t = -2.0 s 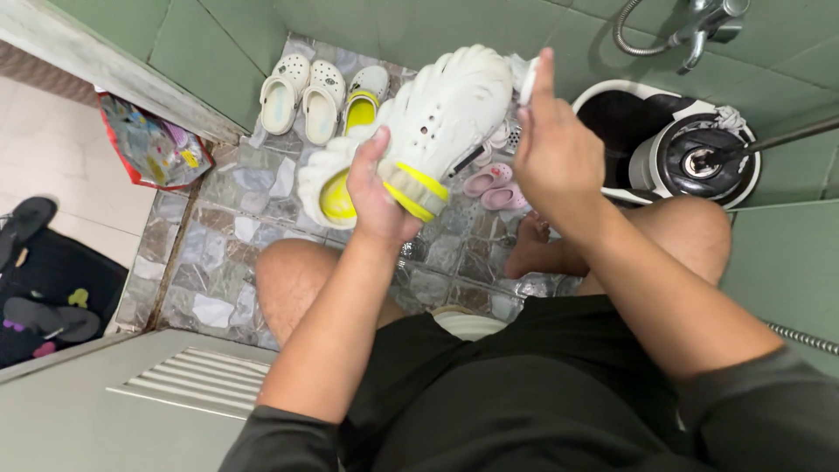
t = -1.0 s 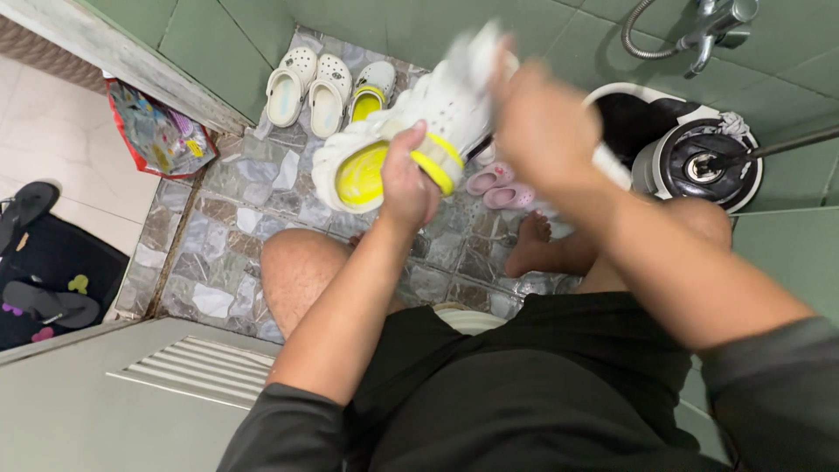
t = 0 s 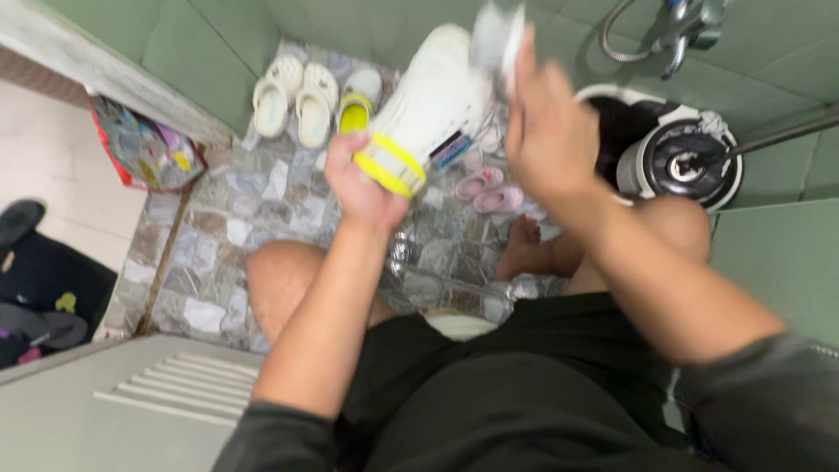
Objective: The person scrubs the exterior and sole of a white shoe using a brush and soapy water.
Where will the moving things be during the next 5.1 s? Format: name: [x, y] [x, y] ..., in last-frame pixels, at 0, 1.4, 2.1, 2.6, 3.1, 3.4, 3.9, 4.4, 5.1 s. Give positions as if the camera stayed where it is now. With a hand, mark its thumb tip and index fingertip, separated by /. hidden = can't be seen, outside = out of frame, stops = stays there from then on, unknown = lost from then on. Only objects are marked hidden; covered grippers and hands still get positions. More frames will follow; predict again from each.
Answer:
white clog with yellow strap: [419, 111] [470, 125] [489, 130] [464, 122] [457, 116] [461, 114] [463, 114] [452, 123] [460, 117]
white scrub brush: [509, 55] [562, 118] [562, 108] [652, 34] [599, 34] [639, 12] [635, 4] [618, 21] [640, 13]
left hand: [359, 125]/[398, 97] [485, 189]/[439, 114] [525, 152]/[481, 104] [496, 152]/[458, 98] [495, 137]/[449, 83] [492, 139]/[451, 92] [486, 142]/[458, 101] [486, 141]/[463, 104] [497, 140]/[467, 90]
right hand: [516, 99]/[522, 38] [471, 151]/[503, 115] [550, 118]/[549, 74] [581, 49]/outside [534, 54]/[541, 5] [511, 63]/[521, 32] [490, 78]/[496, 46] [495, 66]/[497, 42] [510, 78]/[516, 50]

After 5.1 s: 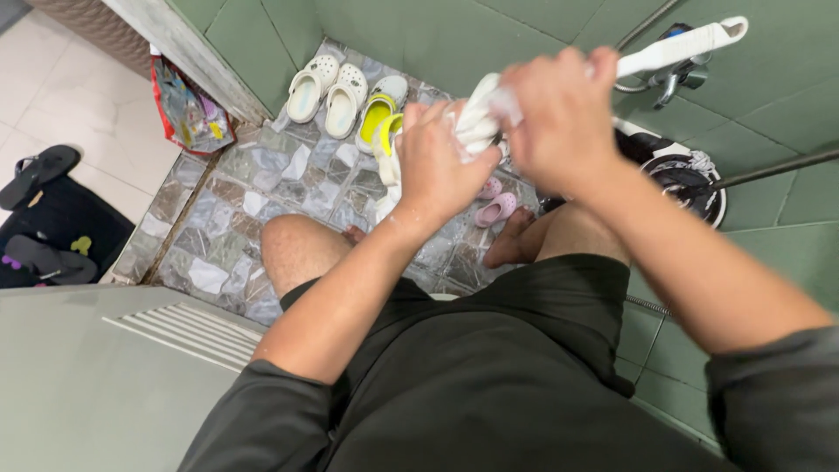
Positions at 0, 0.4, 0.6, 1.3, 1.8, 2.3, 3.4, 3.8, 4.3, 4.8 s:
white clog with yellow strap: [469, 128] [475, 126] [475, 127] [472, 132] [472, 126] [478, 134] [445, 147] [450, 151] stops
white scrub brush: [616, 66] [626, 61] [626, 60] [608, 61] [595, 61] [622, 61] [527, 147] [545, 158] [539, 127] [542, 110]
left hand: [497, 150]/[478, 107] [499, 150]/[475, 106] [496, 146]/[478, 104] [497, 152]/[483, 114] [494, 156]/[481, 115] [495, 157]/[481, 116] [459, 180]/[439, 129] [461, 182]/[441, 129] [469, 182]/[444, 127] [466, 188]/[442, 131]
right hand: [514, 103]/[521, 82] [519, 104]/[524, 80] [512, 109]/[520, 87] [515, 110]/[517, 94] [512, 125]/[512, 104] [515, 122]/[516, 101] [554, 132]/[537, 120] [594, 130]/[549, 123] [487, 156]/[534, 94] [488, 128]/[533, 86]

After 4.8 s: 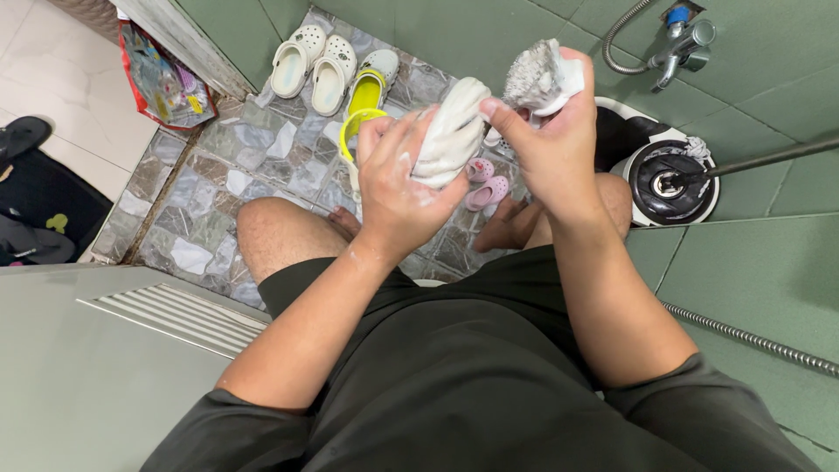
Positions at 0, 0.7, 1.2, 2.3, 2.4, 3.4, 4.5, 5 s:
white clog with yellow strap: [446, 136] [453, 135] [454, 109] [412, 103] [415, 98] [457, 98] [454, 129] [530, 155]
white scrub brush: [541, 89] [519, 141] [566, 119] [485, 161] [476, 152] [503, 181] [806, 207] outside
left hand: [460, 170]/[436, 109] [468, 152]/[457, 101] [470, 140]/[460, 91] [392, 42]/[393, 33] [404, 42]/[396, 31] [447, 135]/[455, 120] [465, 135]/[474, 124] [547, 163]/[556, 154]
right hand: [485, 107]/[533, 63] [467, 134]/[489, 86] [485, 104]/[519, 61] [430, 200]/[484, 99] [419, 192]/[480, 86] [489, 152]/[474, 150] [741, 218]/[772, 185] outside

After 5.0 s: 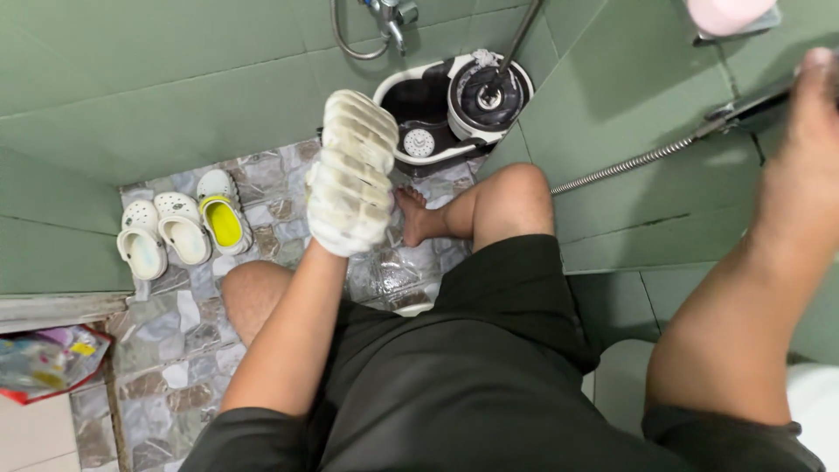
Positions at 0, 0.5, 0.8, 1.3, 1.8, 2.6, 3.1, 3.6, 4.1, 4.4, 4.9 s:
white clog with yellow strap: [353, 173] [348, 176] [298, 184] [277, 200] [292, 204] [295, 214] [304, 212] [298, 209] [275, 229] [267, 238] [279, 228]
white scrub brush: [499, 54] [501, 23] [503, 3] [357, 217] [367, 198] [781, 173] [806, 207] [537, 227] [334, 243] [328, 221] [336, 201]
chrome bidet sprayer with hose: [767, 102] [588, 76] [481, 60] [377, 198] [390, 184] [786, 110] [818, 140] hidden hidden hidden hidden
left hand: [368, 169]/[371, 156] [370, 181]/[370, 166] [343, 201]/[319, 180] [315, 207]/[305, 201] [329, 211]/[321, 203] [312, 196]/[310, 186] [317, 190]/[318, 180] [304, 195]/[307, 185] [283, 219]/[288, 209] [272, 224]/[279, 213] [282, 221]/[292, 210]

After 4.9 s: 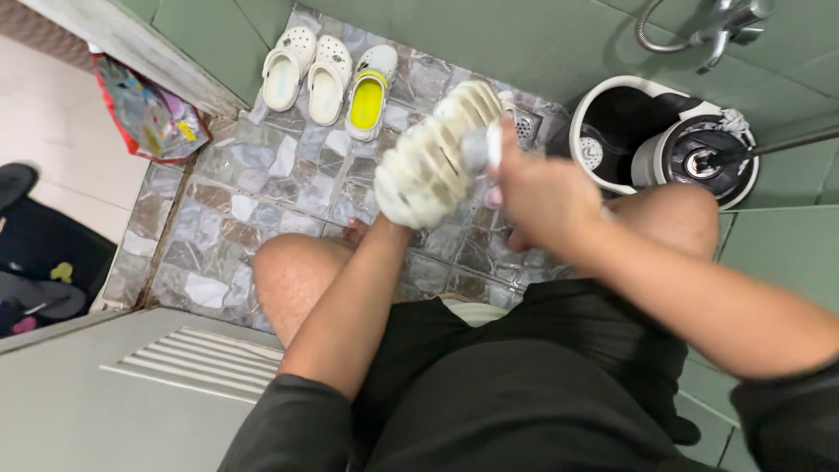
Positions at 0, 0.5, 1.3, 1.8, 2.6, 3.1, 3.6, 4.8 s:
white clog with yellow strap: [437, 155] [438, 149] [430, 152] [456, 149] [447, 154] [450, 151] stops
white scrub brush: [524, 170] [493, 158] [527, 218] [510, 144] [509, 107] [492, 110] [526, 103] [544, 94]
left hand: [447, 151]/[461, 143] [451, 149]/[466, 142] [419, 147]/[439, 145] [414, 124]/[437, 111] [462, 141]/[425, 101] [460, 139]/[427, 93] [454, 142]/[426, 94] [465, 150]/[435, 98]
right hand: [494, 203]/[512, 112] [466, 161]/[486, 111] [482, 200]/[494, 145] [456, 196]/[486, 114] [469, 97]/[502, 105] [469, 96]/[502, 111] [453, 100]/[488, 110] [469, 76]/[508, 96]

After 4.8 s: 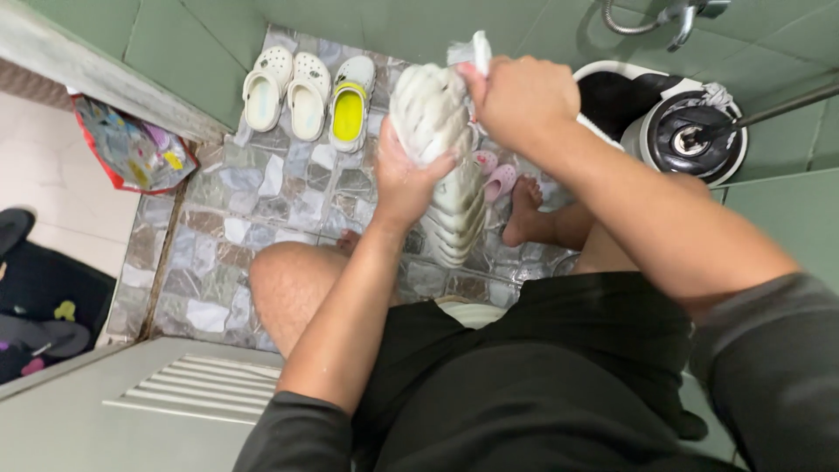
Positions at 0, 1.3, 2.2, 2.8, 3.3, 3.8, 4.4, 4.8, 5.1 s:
white clog with yellow strap: [439, 157] [415, 148] [412, 133] [410, 139] [413, 112] [468, 157] [468, 157] [469, 159] [442, 128]
white scrub brush: [524, 89] [521, 166] [489, 137] [485, 129] [529, 215] [557, 115] [530, 59] [507, 11] [522, 79]
left hand: [450, 151]/[416, 101] [406, 134]/[372, 88] [412, 126]/[375, 83] [413, 129]/[378, 85] [395, 132]/[348, 81] [356, 174]/[435, 168] [473, 172]/[435, 105] [462, 168]/[444, 108] [462, 148]/[398, 82]
right hand: [448, 77]/[490, 94] [458, 186]/[480, 167] [450, 152]/[481, 179] [452, 153]/[481, 176] [530, 143]/[516, 174] [555, 73]/[524, 67] [481, 77]/[481, 20] [500, 4]/outside [488, 51]/[497, 28]

